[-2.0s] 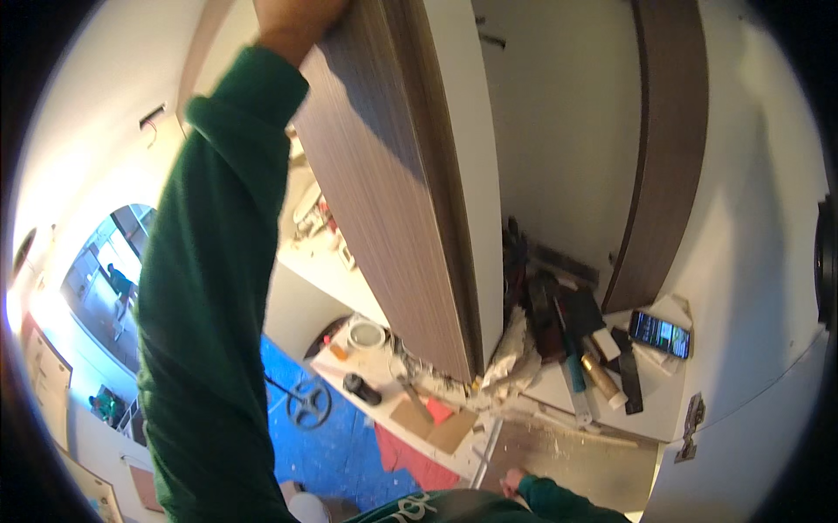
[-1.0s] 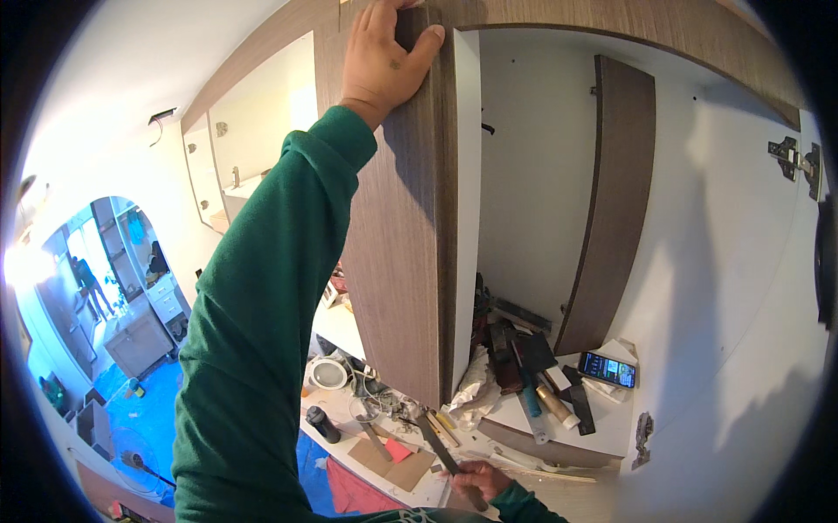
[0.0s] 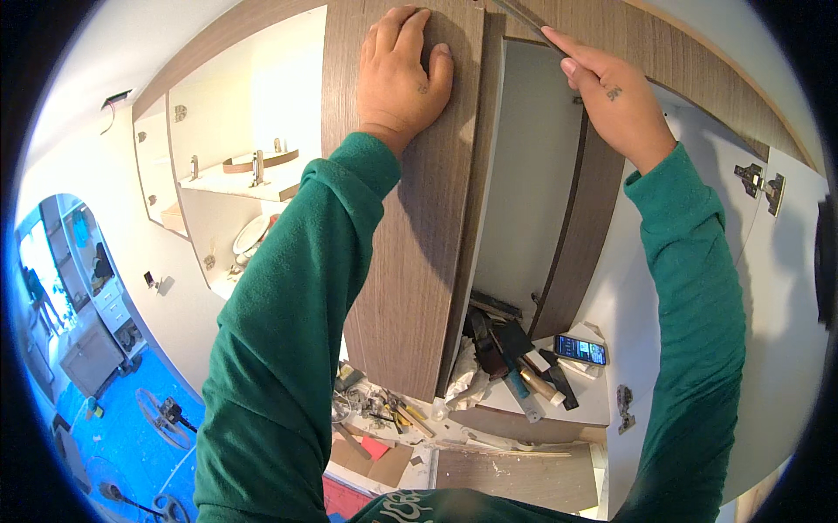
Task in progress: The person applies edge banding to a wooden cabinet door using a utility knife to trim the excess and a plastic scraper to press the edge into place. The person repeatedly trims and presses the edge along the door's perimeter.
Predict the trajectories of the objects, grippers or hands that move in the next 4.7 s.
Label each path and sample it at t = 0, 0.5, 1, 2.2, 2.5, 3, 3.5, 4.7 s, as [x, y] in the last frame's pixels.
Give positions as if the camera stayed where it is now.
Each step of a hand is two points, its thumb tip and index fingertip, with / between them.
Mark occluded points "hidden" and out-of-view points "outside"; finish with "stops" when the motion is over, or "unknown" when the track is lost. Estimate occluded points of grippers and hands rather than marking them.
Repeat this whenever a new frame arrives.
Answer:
metal file with black handle: [566, 47] [541, 36] [536, 35] [544, 31] [534, 43] [535, 70] [524, 82] [591, 100]
left hand: [441, 47]/[423, 10] [442, 49]/[426, 10] [445, 50]/[428, 12] [443, 49]/[427, 13] [444, 49]/[428, 12] [443, 49]/[427, 12] [444, 50]/[430, 14] [463, 46]/[437, 1]
right hand: [569, 61]/[548, 33] [549, 46]/[529, 22] [545, 53]/[527, 26] [556, 50]/[532, 16] [537, 55]/[524, 27] [533, 81]/[531, 52] [525, 102]/[524, 70] [586, 119]/[589, 80]

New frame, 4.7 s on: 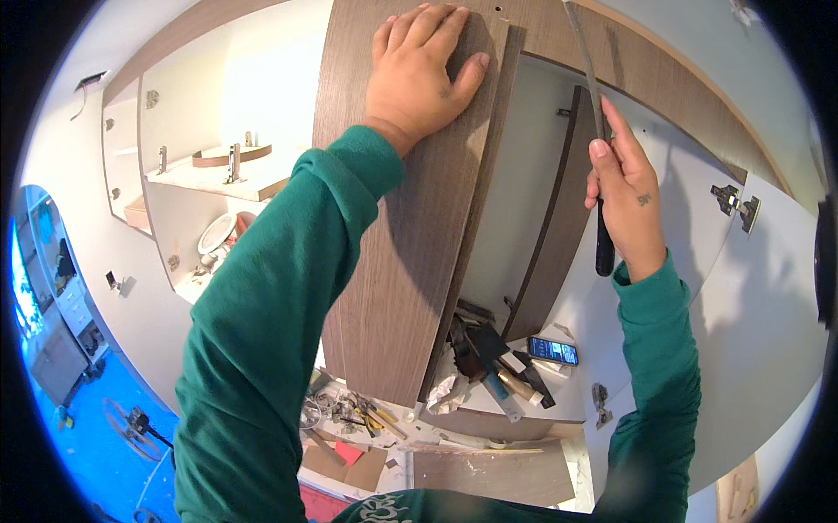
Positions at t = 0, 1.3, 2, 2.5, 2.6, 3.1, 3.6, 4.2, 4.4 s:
metal file with black handle: [598, 124] [565, 71] [565, 59] [551, 53] [541, 54] [563, 85] [549, 75] [557, 62] [525, 54]
left hand: [485, 56]/[466, 6] [432, 26]/[434, 0] [453, 29]/[446, 2] stops
right hand: [594, 143]/[597, 104] [574, 84]/[554, 46] [573, 74]/[552, 36] [559, 70]/[535, 32] [554, 73]/[530, 35] [557, 74]/[546, 43] [542, 63]/[530, 33] [555, 65]/[537, 36] [532, 58]/[511, 20]

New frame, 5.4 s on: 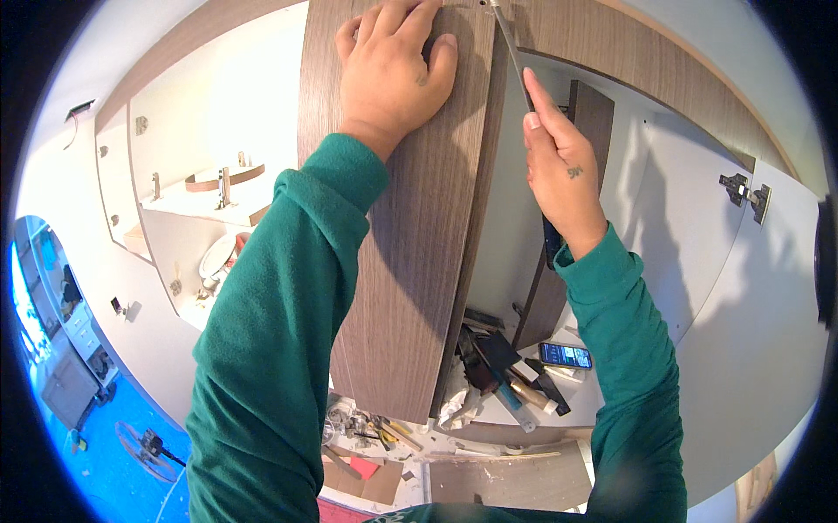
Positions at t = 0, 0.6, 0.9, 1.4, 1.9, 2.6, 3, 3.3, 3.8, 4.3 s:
metal file with black handle: [529, 105] [524, 109] [523, 50] [552, 42] [540, 70] [509, 101] [522, 334] [504, 418] [501, 429] [501, 425]
left hand: [445, 37]/[432, 1] [443, 36]/[433, 3] [441, 40]/[436, 6] [428, 33]/outside [424, 32]/outside [434, 38]/outside [471, 39]/[454, 11] [491, 12]/[477, 6] outside [479, 3]/[466, 11]
right hand: [528, 114]/[528, 76] [520, 122]/[522, 77] [529, 64]/[518, 21] [563, 72]/[538, 21] [553, 98]/[526, 48] [514, 121]/[512, 69] [523, 357]/[528, 313] [507, 424]/[507, 397] [505, 427]/[503, 403] [508, 416]/[494, 407]

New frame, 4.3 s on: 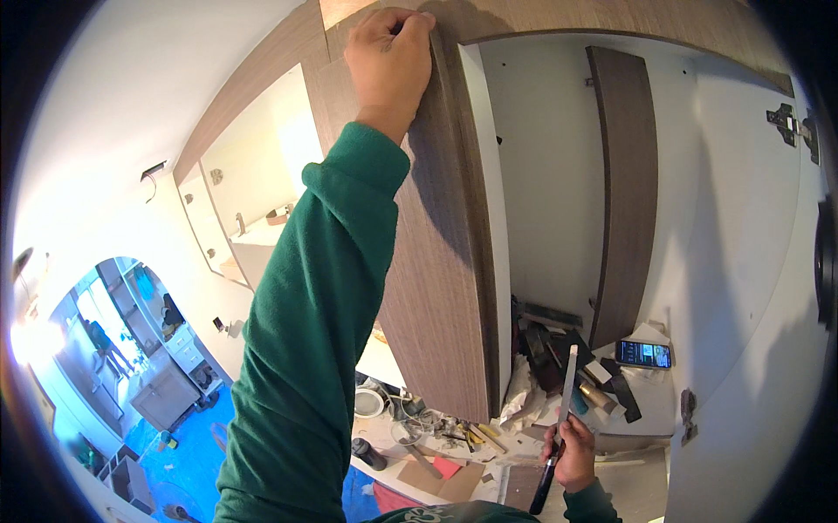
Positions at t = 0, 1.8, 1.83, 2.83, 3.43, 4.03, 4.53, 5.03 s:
metal file with black handle: [560, 429] [528, 37] [529, 38] [470, 29] [466, 40] [527, 55] [594, 128] [612, 175]
left hand: [419, 15]/[418, 26] [449, 65]/[370, 35] [448, 65]/[369, 36] [447, 59]/[356, 31] [448, 61]/[357, 32] [435, 60]/[380, 26] [431, 10]/[422, 17] [407, 33]/[410, 16]
right hand: [566, 420]/[557, 410] [553, 49]/[503, 19] [554, 50]/[504, 19] [499, 41]/[449, 16] [496, 48]/[436, 21] [537, 66]/[504, 24] [609, 155]/[587, 99] [613, 199]/[607, 174]

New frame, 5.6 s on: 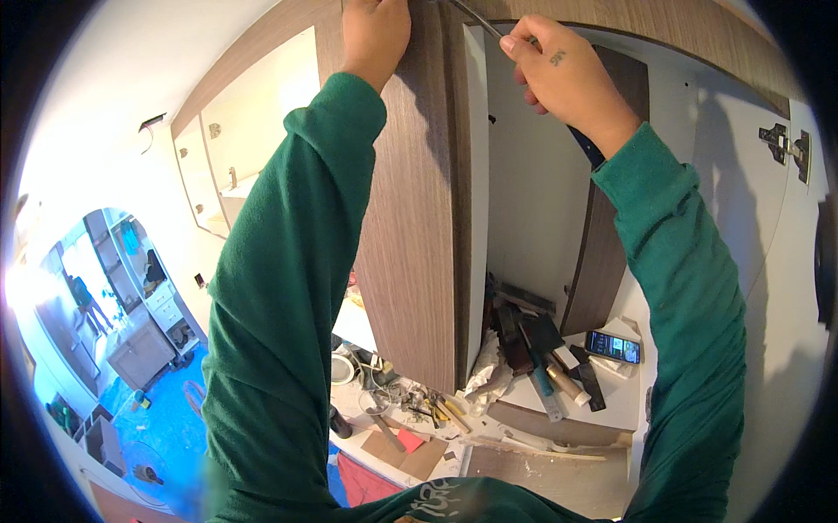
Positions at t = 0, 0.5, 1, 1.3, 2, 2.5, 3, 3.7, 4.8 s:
metal file with black handle: [516, 50] [505, 46] [494, 50] [491, 48] [501, 60] [509, 85] [502, 53] [493, 39] [501, 43]
right hand: [506, 41]/[517, 51] [501, 42]/[500, 36] [494, 47]/[486, 22] [492, 49]/[479, 21] [500, 57]/[480, 23] [513, 89]/[497, 55] [505, 56]/[490, 31] [491, 42]/[476, 14] [503, 47]/[486, 25]

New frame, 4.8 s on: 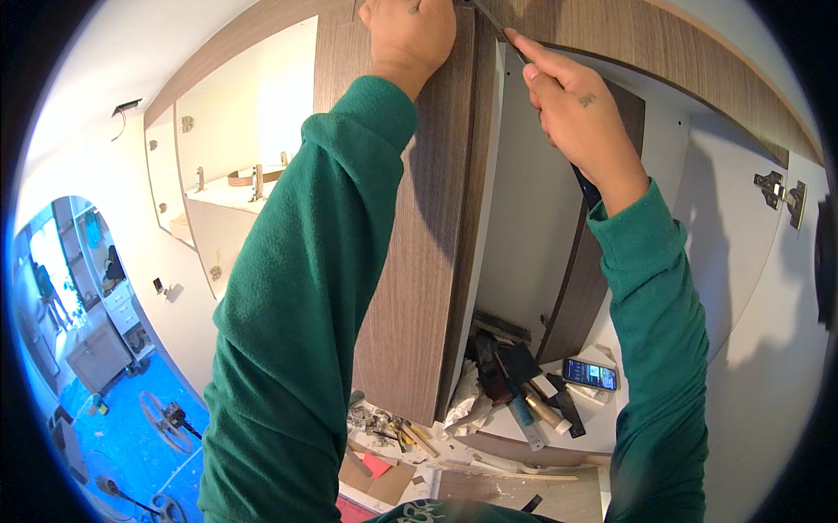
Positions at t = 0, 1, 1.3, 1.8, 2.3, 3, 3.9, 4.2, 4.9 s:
metal file with black handle: [529, 65] [543, 82] [529, 71] [520, 65] [521, 60] [539, 85] [555, 111] [549, 60] [530, 65]
right hand: [533, 71]/[514, 44] [547, 89]/[531, 55] [529, 70]/[514, 45] [525, 69]/[507, 41] [527, 64]/[508, 29] [545, 97]/[527, 59] [556, 113]/[538, 75] [552, 64]/[527, 34] [534, 64]/[511, 32]

